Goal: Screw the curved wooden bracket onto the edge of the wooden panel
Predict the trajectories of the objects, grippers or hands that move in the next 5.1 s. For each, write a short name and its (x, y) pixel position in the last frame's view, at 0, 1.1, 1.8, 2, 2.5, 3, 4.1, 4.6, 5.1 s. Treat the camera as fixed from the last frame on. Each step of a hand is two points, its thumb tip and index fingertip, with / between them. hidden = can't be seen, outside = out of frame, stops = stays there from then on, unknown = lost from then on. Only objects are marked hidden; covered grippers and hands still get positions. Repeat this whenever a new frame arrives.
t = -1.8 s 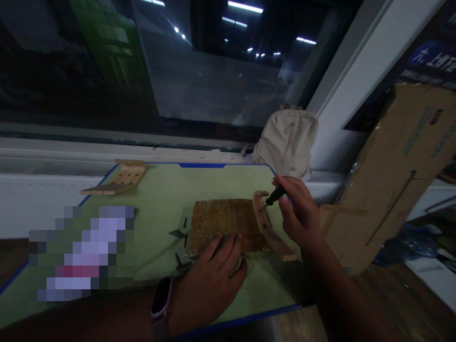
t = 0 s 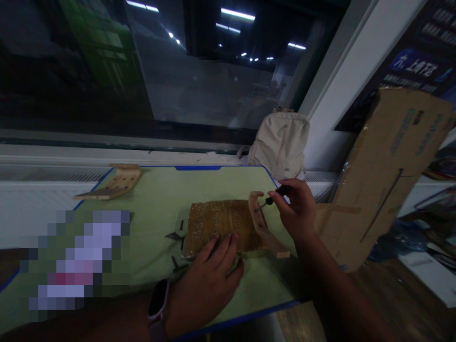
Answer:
black-handled screwdriver: (273, 198) (269, 195) (268, 196) (270, 194) (282, 187) (282, 187) (280, 187) (291, 186) (307, 183)
small dark screw: hidden hidden hidden hidden hidden hidden (163, 246) (237, 235) (257, 210)
left hand: (238, 281)/(240, 262) (239, 280)/(239, 262) (241, 277)/(239, 261) (240, 279)/(243, 258) (244, 289)/(257, 280) (170, 260)/(169, 243) (163, 243)/(159, 251) (235, 226)/(236, 229) (257, 207)/(256, 209)
right hand: (269, 192)/(275, 180) (271, 192)/(275, 182) (266, 194)/(277, 186) (266, 190)/(272, 179) (290, 177)/(293, 171) (292, 175)/(294, 170) (290, 176)/(295, 170) (302, 173)/(303, 168) (318, 174)/(321, 166)

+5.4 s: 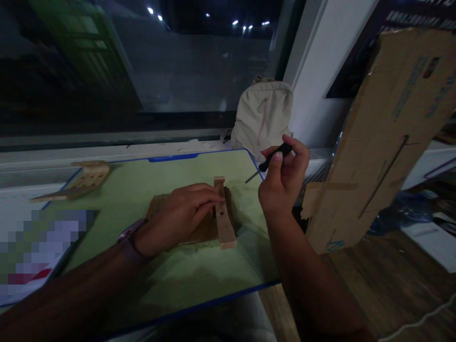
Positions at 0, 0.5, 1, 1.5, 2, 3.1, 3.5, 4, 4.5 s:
black-handled screwdriver: (268, 163) (265, 164) (265, 164) (264, 165) (262, 166) (236, 189) (232, 193) (232, 201) (232, 204)
left hand: (216, 201)/(224, 206) (216, 206)/(225, 211) (218, 208)/(226, 215) (219, 210)/(225, 218) (216, 211)/(228, 219) (218, 233)/(220, 234) (213, 238)/(221, 230) (222, 244)/(227, 228) (228, 250)/(227, 227)
right hand: (279, 153)/(282, 137) (276, 153)/(278, 135) (276, 155)/(278, 136) (273, 157)/(278, 137) (270, 156)/(274, 137) (237, 180)/(240, 166) (234, 187)/(238, 171) (236, 198)/(239, 185) (236, 204)/(230, 189)

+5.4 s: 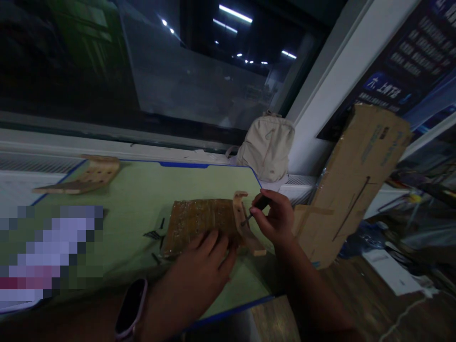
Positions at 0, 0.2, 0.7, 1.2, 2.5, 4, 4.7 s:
left hand: (232, 275)/(234, 250) (222, 307)/(227, 263) (214, 307)/(220, 270) (217, 302)/(218, 269) (216, 303)/(215, 268) (208, 295)/(215, 266) (208, 296)/(216, 267)
right hand: (252, 210)/(259, 190) (262, 204)/(260, 189) (266, 205)/(266, 195) (266, 207)/(260, 199) (259, 203)/(258, 195) (248, 209)/(250, 190) (264, 213)/(248, 196)

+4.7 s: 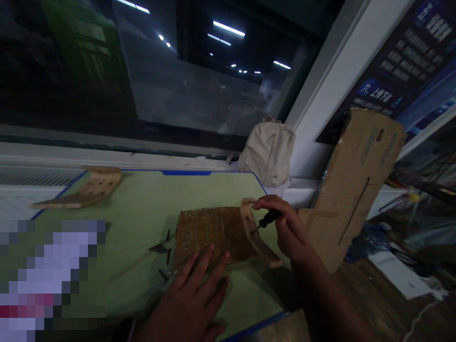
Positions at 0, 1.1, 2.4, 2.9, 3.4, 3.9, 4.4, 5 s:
left hand: (219, 314)/(227, 280) (214, 310)/(226, 280) (227, 324)/(226, 280) (224, 319)/(225, 277) (226, 322)/(225, 278) (223, 316)/(224, 277) stops
right hand: (278, 220)/(260, 204) (268, 210)/(263, 199) (276, 214)/(265, 196) (276, 216)/(261, 206) (269, 206)/(263, 197) (264, 202)/(265, 198) (260, 206)/(257, 191) (262, 206)/(264, 198)

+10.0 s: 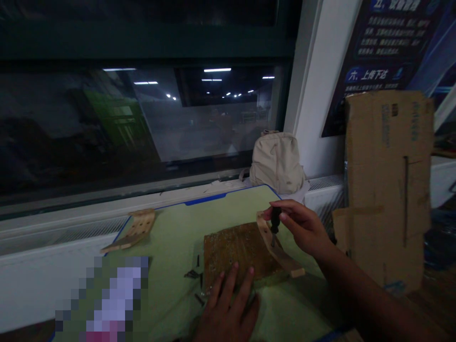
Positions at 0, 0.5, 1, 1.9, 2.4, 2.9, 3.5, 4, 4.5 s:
left hand: (267, 341)/(257, 294) outside/(256, 298) outside/(257, 296) outside/(258, 296) outside/(258, 297) outside/(258, 297) stops
right hand: (278, 215)/(270, 206) (279, 215)/(270, 206) (281, 217)/(272, 211) (279, 219)/(272, 208) (277, 218)/(276, 207) (273, 224)/(272, 210) (277, 228)/(266, 206) (283, 221)/(268, 206) (279, 222)/(272, 212)

